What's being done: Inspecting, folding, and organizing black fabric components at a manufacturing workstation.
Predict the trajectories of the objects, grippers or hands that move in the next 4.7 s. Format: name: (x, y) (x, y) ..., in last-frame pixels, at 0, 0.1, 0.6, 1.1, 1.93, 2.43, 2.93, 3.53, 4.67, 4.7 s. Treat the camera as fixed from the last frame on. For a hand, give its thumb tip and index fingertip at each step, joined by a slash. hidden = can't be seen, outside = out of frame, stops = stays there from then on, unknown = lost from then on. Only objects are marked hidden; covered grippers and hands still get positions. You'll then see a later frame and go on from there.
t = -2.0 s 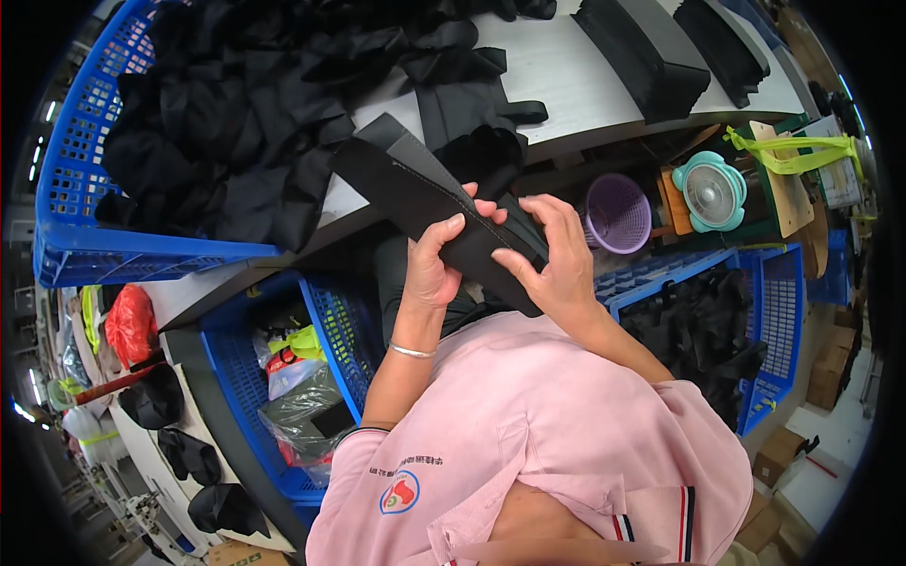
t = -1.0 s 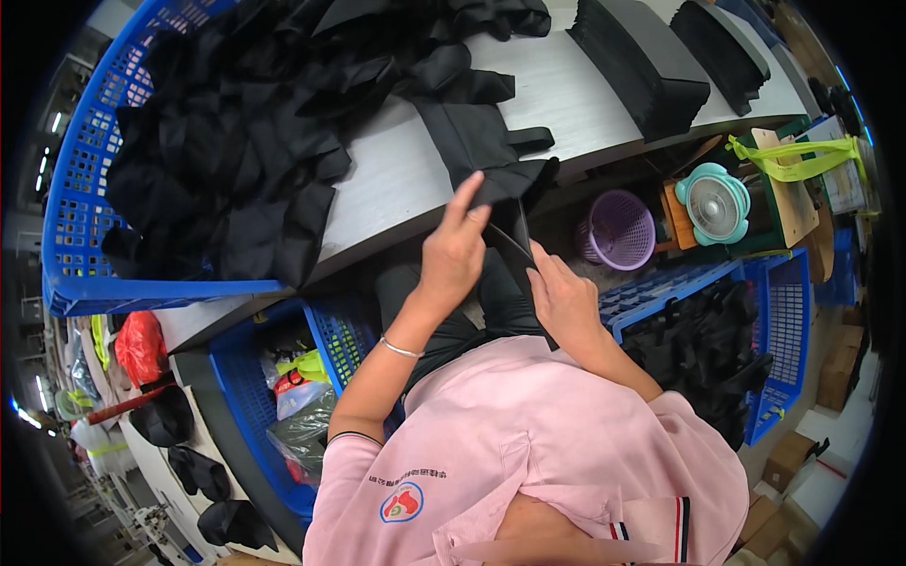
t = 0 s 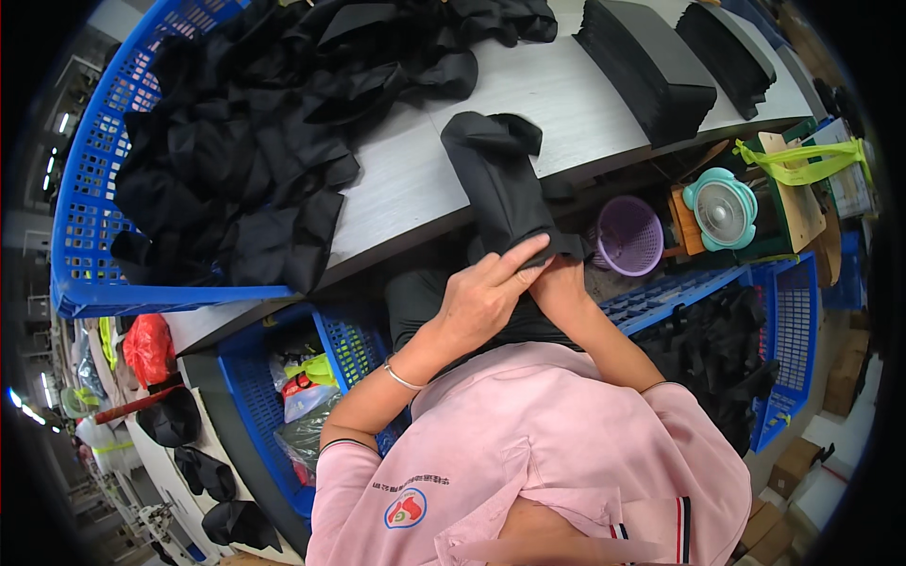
black fabric sleeve with strap loop: (501, 184) (509, 178) (522, 155) (527, 157) (527, 159) (543, 155) (529, 142) (532, 121) (537, 114) (535, 112)
stiff black insert sheet: (504, 239) (508, 240) (526, 248) (534, 242) (535, 248) hidden hidden hidden hidden hidden
left hand: (509, 282)/(544, 261) (511, 279)/(554, 254) (512, 265)/(465, 212) (494, 244)/(501, 196) (512, 251)/(514, 199) (505, 248)/(505, 203) (474, 226)/(481, 215) (517, 196)/(527, 208) (502, 157)/(514, 127) (519, 152)/(534, 120)
right hand: (522, 256)/(522, 242) (521, 244)/(519, 232) (549, 168)/(532, 161) (553, 178)/(538, 164) (547, 184)/(526, 176) (549, 186)/(531, 172) (510, 203)/(507, 184) (501, 186)/(505, 184) (509, 174)/(510, 168) (508, 174)/(509, 167)

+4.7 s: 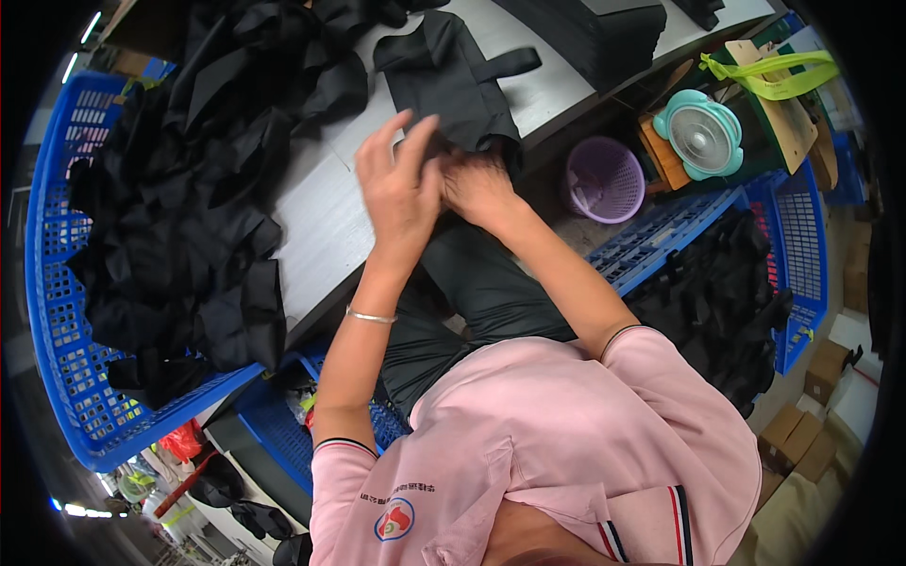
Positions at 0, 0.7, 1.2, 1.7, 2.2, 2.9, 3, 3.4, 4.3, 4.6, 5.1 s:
black fabric sleeve with strap loop: (447, 93) (444, 106) (455, 129) (458, 131) (461, 133) (486, 199) (493, 226) (539, 271) hidden hidden hidden
left hand: (428, 162)/(430, 123) (428, 137)/(470, 119) (474, 117)/(487, 81) unknown
right hand: (435, 176)/(438, 163) (435, 202)/(435, 189) (443, 213)/(442, 202) (502, 191)/(520, 160) (568, 161)/(587, 145) (544, 250)/(540, 237) (557, 267)/(552, 256) (601, 306)/(605, 298) (601, 225)/(604, 208) (424, 111)/(417, 97) outside

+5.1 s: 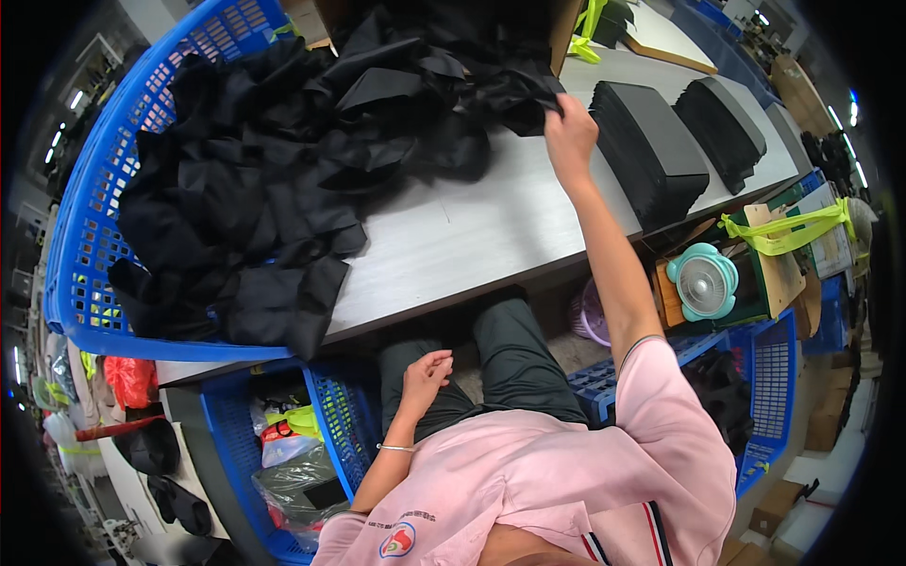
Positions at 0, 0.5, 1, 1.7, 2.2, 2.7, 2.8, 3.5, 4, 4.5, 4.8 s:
black fabric sleeve with strap loop: (518, 99) (518, 225) (507, 263) (536, 312) (558, 265) (411, 301) (431, 282) (492, 343) (489, 393) (403, 355) (411, 369)
left hand: (448, 360)/(450, 354) (510, 265)/(490, 246) (564, 336)/(580, 321) (506, 333)/(475, 269) (515, 356)/(524, 349) (338, 233)/(353, 230) (356, 243)/(366, 242) (439, 312)/(460, 312) (546, 345)/(543, 294) (353, 275)/(369, 260) (393, 291)/(396, 267)
right hand: (550, 105)/(550, 100) (542, 285)/(536, 278) (516, 299)/(518, 278) (481, 238)/(459, 225) (546, 187)/(528, 189) (448, 382)/(444, 375) (491, 342)/(484, 326) (485, 298)/(478, 290) (406, 422)/(405, 424) (475, 326)/(472, 318) (443, 322)/(458, 330)

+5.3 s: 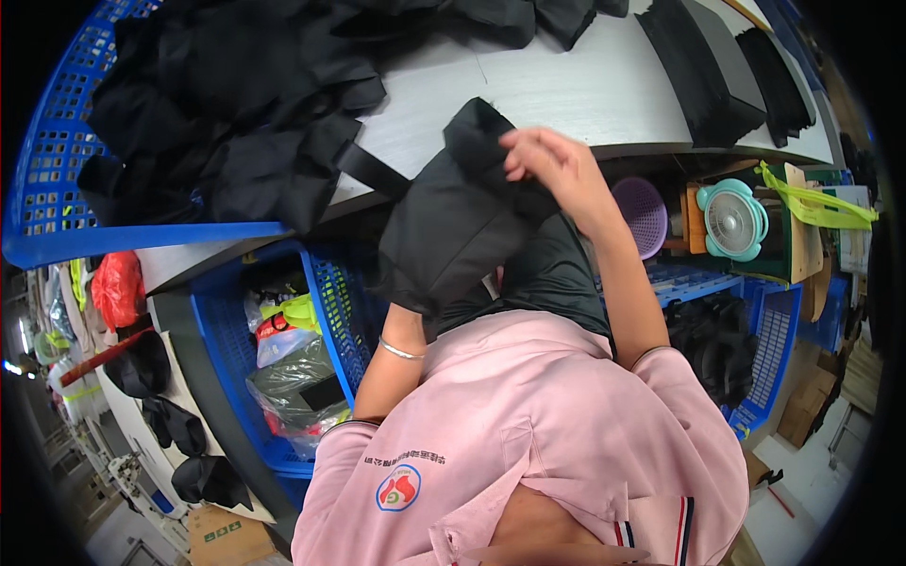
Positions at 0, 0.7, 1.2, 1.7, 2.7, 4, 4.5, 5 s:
black fabric sleeve with strap loop: (453, 219) (468, 230) (512, 104) (504, 111) (509, 112) (516, 110) (550, 146) (538, 147)
left hand: (472, 237)/(456, 201) (509, 212)/(494, 184) (453, 179)/(466, 184) (313, 59)/(303, 57) (295, 70)/(292, 66) (469, 129)/(455, 101) (512, 197)/(510, 173) (487, 170)/(494, 132)
right hand: (514, 155)/(504, 148) (522, 210)/(521, 193) (602, 70)/(598, 71) (586, 74)/(580, 78) (587, 73)/(579, 77) (577, 71)/(574, 75) (597, 68)/(598, 63) (594, 161)/(556, 160)

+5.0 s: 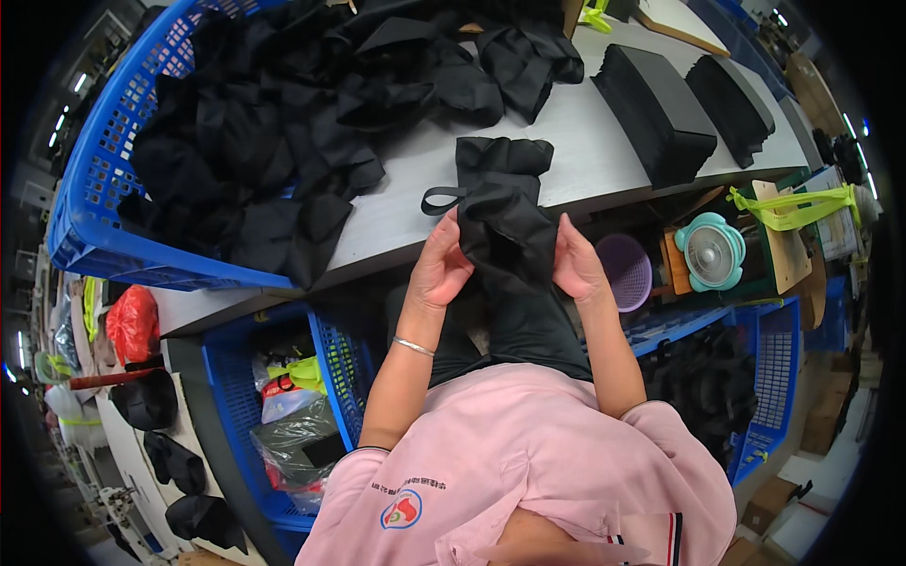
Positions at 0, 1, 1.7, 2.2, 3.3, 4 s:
black fabric sleeve with strap loop: (504, 209) (476, 179) (479, 184) (466, 190) (455, 181) (455, 181)
stiff black insert sheet: hidden hidden hidden hidden (560, 225) (520, 270)
left hand: (461, 232)/(467, 201) (430, 238)/(417, 207) (413, 115)/(419, 120) (492, 208)/(498, 157) (539, 260)/(575, 276) (543, 285)/(549, 261)
right hand: (555, 216)/(525, 221) (551, 208)/(550, 190) (554, 236)/(548, 218) (519, 239)/(520, 224) (557, 290)/(562, 285) (569, 314)/(579, 299)

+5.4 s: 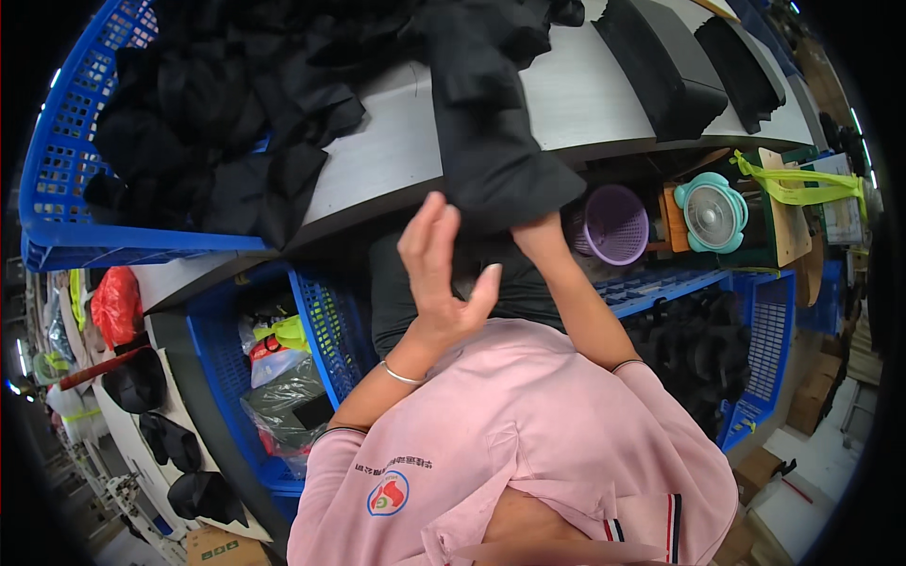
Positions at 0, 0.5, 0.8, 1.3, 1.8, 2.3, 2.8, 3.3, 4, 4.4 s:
black fabric sleeve with strap loop: (488, 134) (503, 120) (503, 125) (475, 125) (492, 123) (460, 141) (468, 139) (448, 128) stops
left hand: (475, 257)/(457, 203) (466, 215)/(471, 163) (473, 219)/(485, 160) (480, 220)/(478, 159) (473, 231)/(455, 169) (409, 235)/(419, 215) (471, 231)/(479, 249) (447, 207)/(449, 205) (401, 183)/(406, 162) (530, 179)/(533, 176)
right hand: (492, 195)/(495, 170) (540, 158)/(520, 137) (539, 160)/(512, 140) (519, 156)/(489, 153) (519, 156)/(488, 146) (451, 217)/(448, 203) (457, 198)/(458, 192) (429, 167)/(443, 176) (446, 182)/(442, 168) (441, 203)/(433, 166)

